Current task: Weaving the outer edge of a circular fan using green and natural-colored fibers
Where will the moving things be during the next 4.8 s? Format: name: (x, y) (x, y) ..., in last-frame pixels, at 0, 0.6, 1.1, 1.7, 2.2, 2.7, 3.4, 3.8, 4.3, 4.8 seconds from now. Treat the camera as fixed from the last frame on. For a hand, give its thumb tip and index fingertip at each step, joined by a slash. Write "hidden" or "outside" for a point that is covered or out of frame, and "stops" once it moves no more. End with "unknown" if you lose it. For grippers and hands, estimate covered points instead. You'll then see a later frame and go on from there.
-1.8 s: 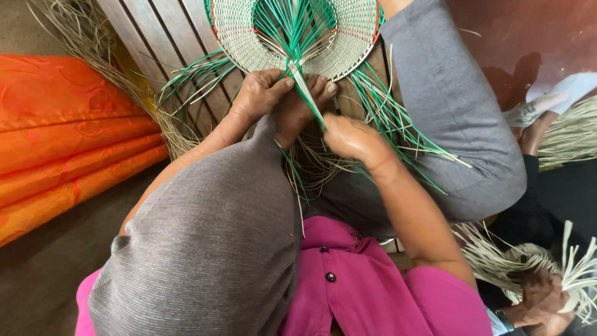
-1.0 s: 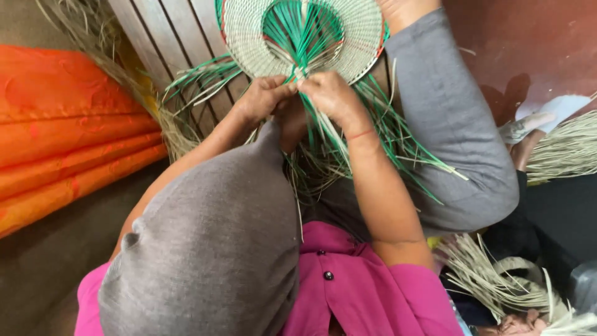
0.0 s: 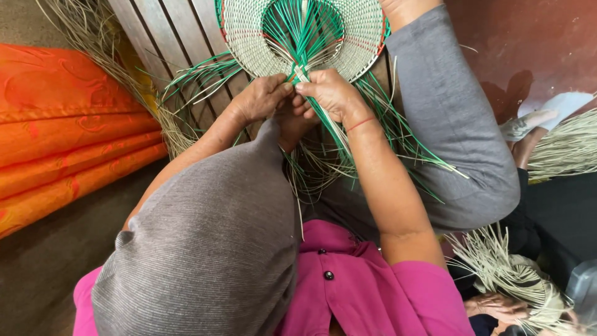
left hand: (289, 86)/(283, 97) (247, 103)/(235, 104) (289, 81)/(284, 78) (282, 82)/(285, 81) (288, 112)/(284, 120) (295, 75)/(274, 85) (285, 89)/(288, 90) (283, 80)/(287, 88) (292, 80)/(293, 84) (292, 79)/(296, 81)
right hand: (295, 86)/(301, 91) (292, 80)/(294, 84) (298, 86)/(299, 93) (301, 89)/(297, 89) (291, 90)/(292, 87) (290, 92)/(287, 83) (294, 92)/(290, 80) (285, 95)/(294, 94) (297, 98)/(297, 100) (311, 123)/(308, 134)

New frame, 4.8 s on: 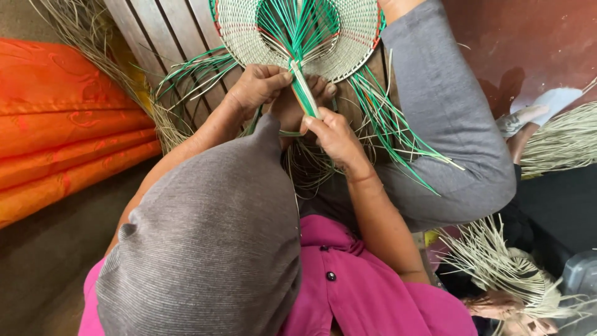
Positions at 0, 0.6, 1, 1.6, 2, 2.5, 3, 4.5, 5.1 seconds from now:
left hand: (289, 78)/(292, 81) (287, 82)/(288, 80) (287, 84)/(284, 89) (288, 88)/(290, 81) (288, 85)/(292, 79) (291, 79)/(293, 86) (287, 77)/(284, 88) (295, 77)/(291, 87) (292, 81)/(283, 88)
right hand: (308, 121)/(305, 132) (315, 113)/(309, 104) (305, 92)/(302, 88) (296, 99)/(299, 98) (298, 98)/(305, 108) (276, 38)/(276, 52) (303, 82)/(299, 85) (278, 123)/(278, 133) (303, 81)/(309, 87)

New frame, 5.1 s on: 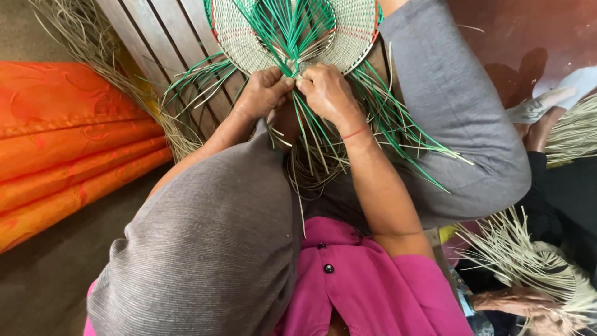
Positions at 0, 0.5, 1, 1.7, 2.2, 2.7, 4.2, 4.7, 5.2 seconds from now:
left hand: (291, 83)/(282, 90) (290, 85)/(281, 93) (291, 84)/(289, 91) (287, 82)/(289, 91) (290, 86)/(290, 95) (286, 85)/(295, 78) (288, 81)/(289, 86) stops
right hand: (301, 82)/(308, 88) (297, 75)/(288, 47) (306, 105)/(296, 104) (298, 75)/(307, 86) (302, 69)/(299, 74) (298, 81)/(298, 69) (301, 88)/(298, 86) (303, 93)/(296, 90) (299, 95)/(298, 66)

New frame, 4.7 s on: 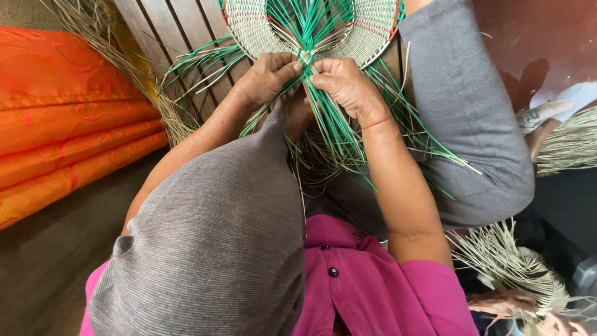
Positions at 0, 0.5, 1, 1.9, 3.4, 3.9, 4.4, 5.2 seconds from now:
left hand: (299, 69)/(301, 75) (300, 69)/(301, 75) (300, 73)/(302, 74) (300, 72)/(303, 75) (300, 76)/(302, 79) (300, 77)/(302, 78) (301, 69)/(304, 76) (296, 77)/(288, 79)
right hand: (315, 83)/(308, 79) (310, 86)/(313, 54) (318, 75)/(315, 67) (318, 79)/(312, 65) (315, 80)/(308, 71) (308, 82)/(308, 73) (309, 78)/(310, 78) (310, 75)/(313, 81)

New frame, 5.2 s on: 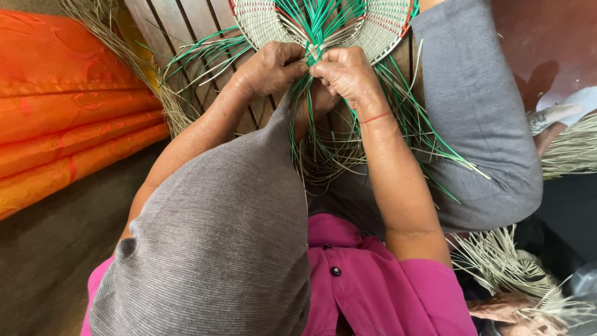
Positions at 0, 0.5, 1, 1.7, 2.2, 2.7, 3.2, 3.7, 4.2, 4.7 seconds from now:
left hand: (300, 71)/(292, 73) (304, 70)/(306, 70) (305, 79)/(310, 68) (300, 83)/(312, 60) (291, 82)/(300, 71) (282, 85)/(277, 84) (270, 102)/(265, 70) (304, 73)/(299, 68) (308, 66)/(308, 74) (305, 74)/(310, 74)
right hand: (315, 69)/(318, 75) (314, 67)/(316, 75) (315, 76)/(314, 74) (315, 86)/(319, 88) (320, 91)/(306, 73) (308, 81)/(309, 87) (312, 82)/(307, 87) (312, 82)/(306, 83) (311, 82)/(304, 77) (331, 130)/(341, 129)

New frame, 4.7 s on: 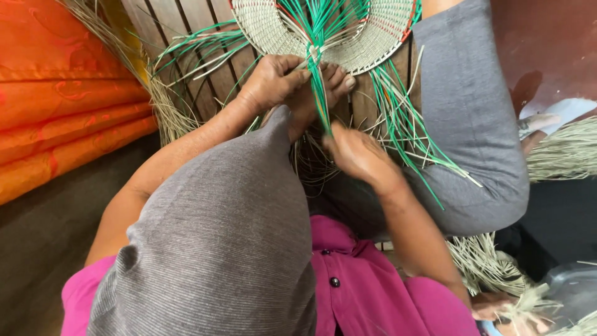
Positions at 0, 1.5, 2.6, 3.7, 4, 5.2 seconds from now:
left hand: (304, 77)/(308, 77) (303, 77)/(297, 75) (298, 80)/(297, 81) (304, 64)/(297, 64) (296, 61)/(298, 61) (301, 74)/(298, 68)
right hand: (329, 135)/(338, 134) (317, 77)/(319, 86) (314, 77)/(309, 77) (313, 79)/(307, 77) (312, 79)/(316, 84) (314, 78)/(312, 78)

